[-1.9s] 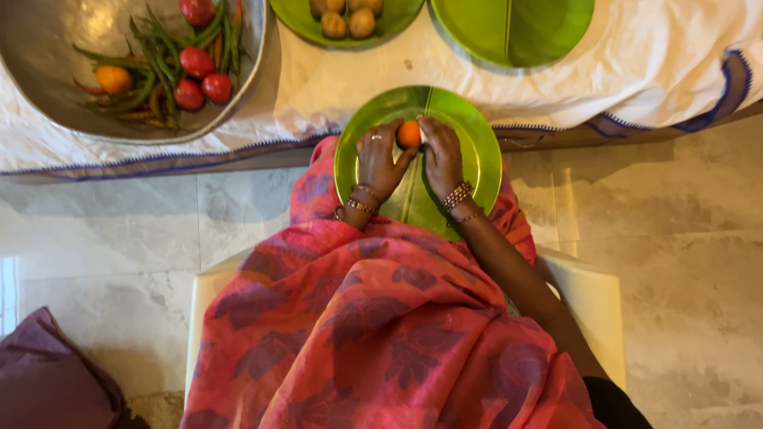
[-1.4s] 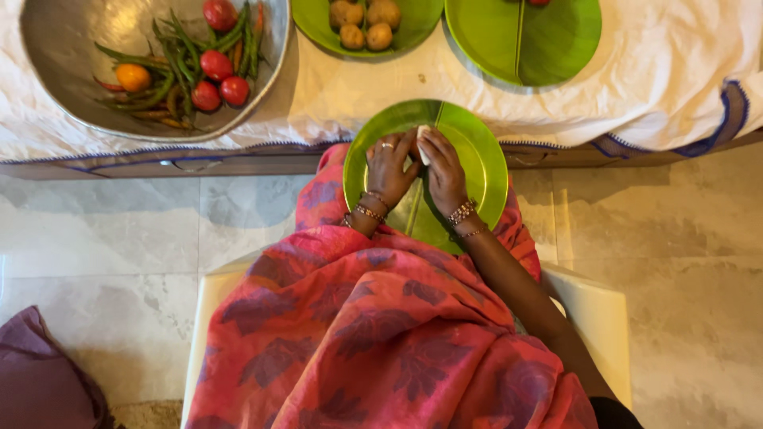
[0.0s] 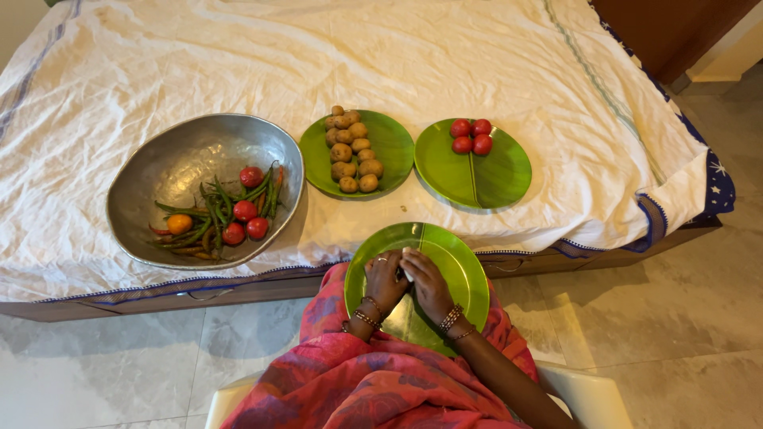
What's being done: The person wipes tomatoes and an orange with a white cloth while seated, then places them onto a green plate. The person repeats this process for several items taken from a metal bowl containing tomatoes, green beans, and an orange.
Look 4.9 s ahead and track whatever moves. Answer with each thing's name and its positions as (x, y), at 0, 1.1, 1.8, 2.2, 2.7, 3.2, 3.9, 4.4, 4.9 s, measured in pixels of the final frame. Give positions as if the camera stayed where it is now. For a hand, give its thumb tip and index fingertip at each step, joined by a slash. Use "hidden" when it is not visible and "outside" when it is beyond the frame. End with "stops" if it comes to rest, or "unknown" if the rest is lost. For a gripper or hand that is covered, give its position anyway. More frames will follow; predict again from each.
left hand: (406, 275)/(405, 252) (417, 280)/(407, 253) (414, 279)/(408, 248) (404, 272)/(404, 242) (410, 277)/(402, 244) (415, 279)/(397, 247) (410, 277)/(398, 243) (404, 280)/(401, 247) (407, 280)/(393, 239)
right hand: (416, 274)/(403, 261) (422, 273)/(415, 252) (424, 275)/(417, 254) (408, 282)/(397, 269) (421, 271)/(412, 250) (420, 273)/(411, 251) (416, 269)/(409, 251) (402, 287)/(393, 274) (422, 271)/(413, 251)

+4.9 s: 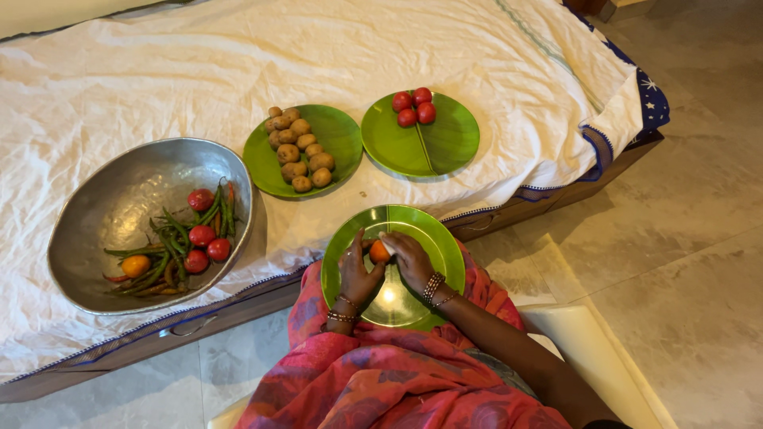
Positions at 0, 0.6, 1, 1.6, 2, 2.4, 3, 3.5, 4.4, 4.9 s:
small white cloth: (387, 245) (386, 245) (368, 261) (374, 245) (394, 246) (382, 253) (397, 242) (385, 249) (396, 244) (391, 244)
left hand: (383, 264)/(361, 228) (388, 267)/(359, 231) (377, 263)/(359, 232) (381, 265)/(368, 236) (385, 261)/(372, 235) (384, 266)/(374, 237) (392, 265)/(380, 237) stops
right hand: (397, 253)/(383, 235) (395, 250)/(382, 235) (378, 267)/(366, 260) (382, 253)/(370, 242) (400, 246)/(385, 231) (390, 259)/(375, 248) (403, 250)/(391, 232) (397, 257)/(380, 240) (404, 251)/(392, 234) (401, 248)/(386, 235)

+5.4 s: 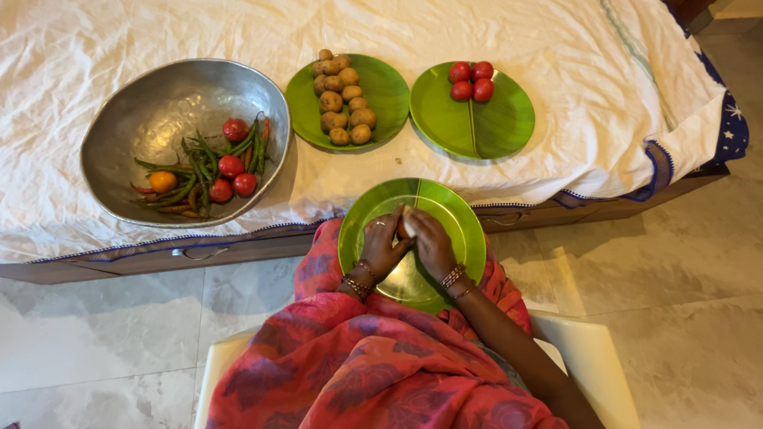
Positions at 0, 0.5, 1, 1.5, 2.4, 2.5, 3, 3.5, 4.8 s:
small orange tomato: (408, 228) (407, 228) (404, 227) (402, 226) (395, 226) (393, 225) (402, 232) hidden (392, 232)
small white cloth: (408, 223) (417, 219) (395, 231) (412, 221) (408, 221) (402, 221) (406, 218) (384, 237) (398, 226)
left hand: (410, 241)/(402, 204) (412, 244)/(404, 204) (399, 237)/(396, 214) (406, 241)/(399, 210) (402, 238)/(391, 208) (397, 238)/(388, 209) (405, 247)/(402, 215) (391, 238)/(390, 221) (397, 247)/(391, 215)
right hand: (418, 230)/(407, 213) (424, 227)/(415, 209) (402, 244)/(390, 230) (423, 233)/(412, 211) (416, 231)/(407, 211) (407, 228)/(398, 211) (415, 231)/(407, 213) (392, 251)/(381, 237) (407, 235)/(398, 218)

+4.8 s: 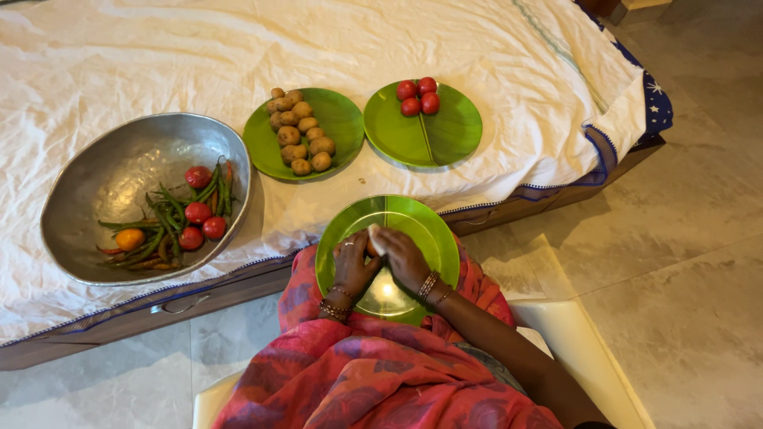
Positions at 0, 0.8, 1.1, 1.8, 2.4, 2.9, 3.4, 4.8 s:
small white cloth: (376, 240) (370, 244) (377, 236) (372, 241) (374, 240) (384, 238) (366, 252) (388, 235)
right hand: (386, 247)/(374, 232) (380, 251)/(367, 240) (385, 243)/(372, 229) (383, 248)/(370, 238) (384, 248)/(370, 235) (394, 246)/(382, 231) (376, 262)/(363, 252) (398, 245)/(386, 226)

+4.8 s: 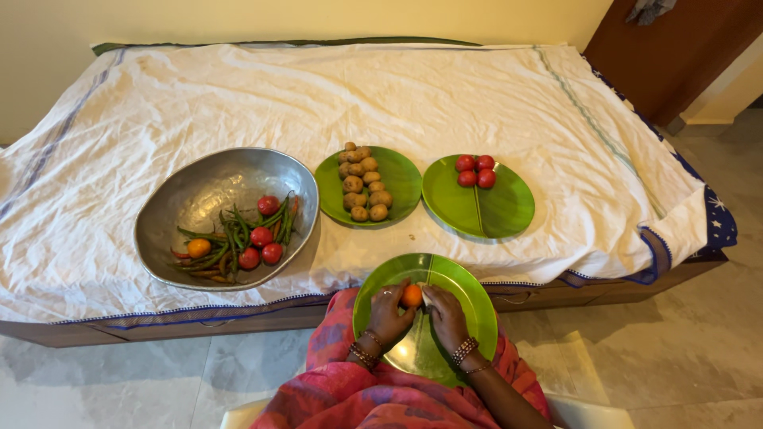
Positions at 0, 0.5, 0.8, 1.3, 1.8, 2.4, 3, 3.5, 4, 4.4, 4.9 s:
small white cloth: (426, 296) (423, 296) (423, 297) (419, 295) (412, 300) (422, 299) (416, 297) (405, 310) (423, 296) (408, 303) (411, 298)
right hand: (433, 308)/(425, 287) (432, 310)/(423, 288) (433, 310)/(422, 288) (431, 309)/(420, 288) (422, 311)/(410, 295) (432, 310)/(421, 291) (425, 308)/(416, 290) (416, 318)/(403, 305) (431, 307)/(422, 288) (421, 312)/(408, 299) (417, 307)/(410, 291)

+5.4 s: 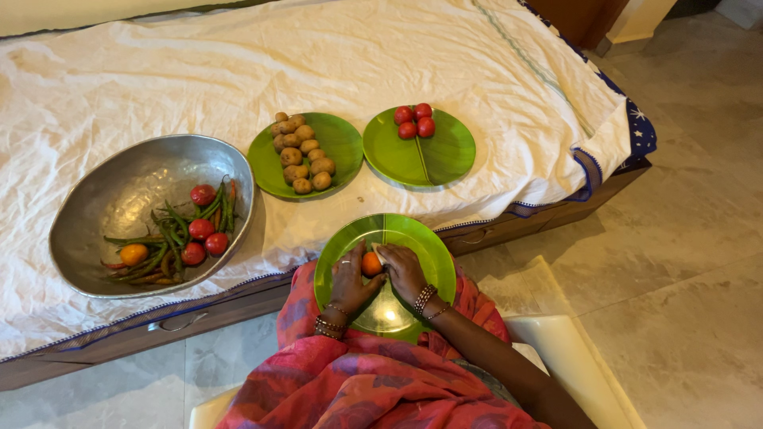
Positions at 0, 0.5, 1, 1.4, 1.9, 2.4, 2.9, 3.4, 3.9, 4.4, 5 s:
small orange tomato: (371, 263) (370, 261) (372, 262) (374, 263) (371, 263) (368, 263) (365, 263) (367, 259) (365, 258) (343, 256) (339, 238)
small white cloth: (380, 255) (375, 255) (364, 272) (383, 255) (370, 259) (367, 267) (377, 262) (381, 256) (383, 259) (373, 258) (368, 264)
left hand: (381, 277)/(361, 239) (376, 277)/(363, 237) (372, 271)/(356, 236) (384, 278)/(363, 237) (378, 278)/(360, 240) (377, 282)/(364, 242) (378, 270)/(355, 239) (376, 264)/(367, 246) (376, 263)/(363, 242) (354, 255)/(339, 245) (347, 241)/(330, 228)
right hand: (388, 263)/(379, 246) (385, 261)/(373, 248) (372, 281)/(361, 271) (392, 265)/(383, 247) (380, 266)/(370, 254) (376, 274)/(364, 262) (387, 272)/(374, 251) (384, 267)/(377, 250) (382, 266)/(376, 249) (382, 258)/(374, 246) (377, 263)/(365, 247)

